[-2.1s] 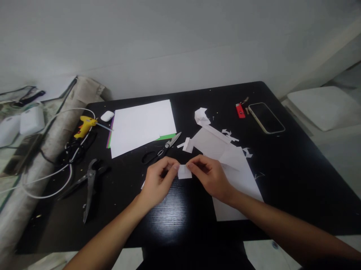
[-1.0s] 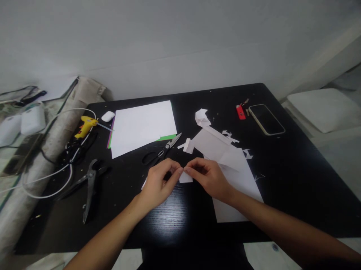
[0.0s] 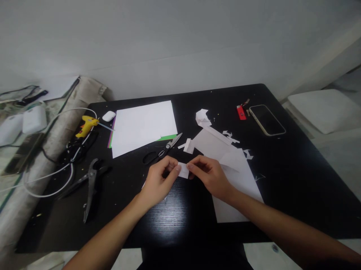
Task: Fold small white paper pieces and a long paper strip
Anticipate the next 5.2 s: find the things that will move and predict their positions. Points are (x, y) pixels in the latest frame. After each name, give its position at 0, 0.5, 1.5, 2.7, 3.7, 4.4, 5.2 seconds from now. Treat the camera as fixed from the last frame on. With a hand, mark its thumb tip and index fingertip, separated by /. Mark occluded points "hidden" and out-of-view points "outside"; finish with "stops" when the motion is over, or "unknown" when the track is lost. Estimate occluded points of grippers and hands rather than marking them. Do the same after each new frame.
small white paper piece: (183, 170) (180, 171) (186, 165) (191, 153) (198, 145) stops
black-handled scissors: (165, 149) (165, 149) (165, 149) (166, 149) (174, 155) (178, 158) (177, 158)
left hand: (180, 166)/(179, 171) (181, 166)/(181, 162) (181, 169)/(183, 167) (158, 160)/(155, 156) (174, 168)/(163, 163) (168, 167)/(166, 168) (167, 167)/(165, 169)
right hand: (185, 165)/(187, 170) (182, 169)/(184, 171) (185, 167)/(187, 164) (194, 153)/(194, 150) (201, 143)/(203, 144) stops

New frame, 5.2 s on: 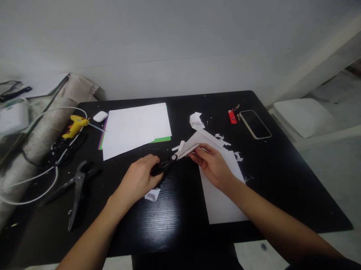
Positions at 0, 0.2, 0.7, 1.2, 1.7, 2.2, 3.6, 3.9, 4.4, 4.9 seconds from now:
small white paper piece: (192, 149) (192, 149) (191, 150) (193, 154) (190, 156) (191, 159) (178, 167) stops
black-handled scissors: (171, 160) (171, 160) (171, 159) (168, 155) (166, 150) stops
left hand: (160, 169)/(159, 171) (160, 168)/(158, 171) (160, 169)/(157, 171) (159, 167)/(155, 171) (163, 162)/(155, 160) (157, 163)/(153, 157) (174, 171)/(175, 165) (175, 172)/(178, 170) stops
right hand: (195, 146)/(196, 146) (194, 146)/(196, 146) (195, 146)/(196, 147) (193, 148)/(194, 147) (190, 153)/(191, 147) (191, 157)/(192, 155) (180, 168)/(179, 167) (180, 169)/(179, 167) (177, 170)/(179, 166) (178, 171)/(178, 168)

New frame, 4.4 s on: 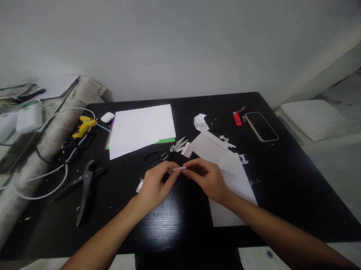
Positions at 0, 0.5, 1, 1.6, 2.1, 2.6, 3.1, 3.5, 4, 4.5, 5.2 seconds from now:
small white paper piece: (180, 169) (182, 169) (183, 170) (183, 170) (181, 166) (182, 168) (183, 170) (184, 168) (181, 167) (180, 166) (182, 161)

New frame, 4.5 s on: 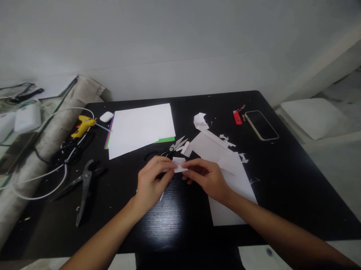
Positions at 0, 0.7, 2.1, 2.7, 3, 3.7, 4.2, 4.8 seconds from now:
small white paper piece: (180, 165) (182, 160) (182, 170) (186, 173) (184, 174) stops
left hand: (173, 168)/(177, 168) (178, 170)/(180, 169) (180, 170)/(177, 163) (185, 174)/(184, 170) (184, 174)/(183, 172) (182, 171)/(183, 171) stops

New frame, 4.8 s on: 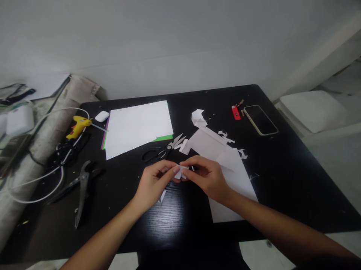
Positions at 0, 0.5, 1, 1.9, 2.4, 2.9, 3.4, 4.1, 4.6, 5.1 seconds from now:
right hand: (182, 172)/(180, 166) (180, 171)/(181, 163) (180, 170)/(181, 166) (183, 165)/(186, 166) (182, 163)/(185, 165) (180, 166)/(185, 165) (180, 168)/(184, 167) (177, 175)/(182, 170) (177, 175)/(181, 174) (177, 175)/(181, 174)

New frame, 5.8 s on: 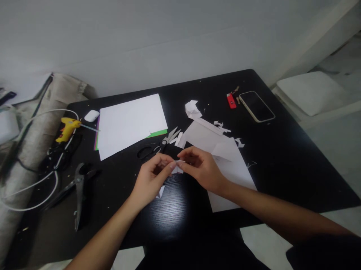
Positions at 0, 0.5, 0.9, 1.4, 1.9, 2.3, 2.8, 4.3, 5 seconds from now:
left hand: (175, 162)/(174, 165) (174, 163)/(174, 166) (173, 162)/(175, 166) (174, 162)/(175, 166) (174, 163)/(175, 166) (178, 177)/(178, 163) (178, 177)/(179, 163) (173, 163)/(172, 167) (174, 163)/(174, 167)

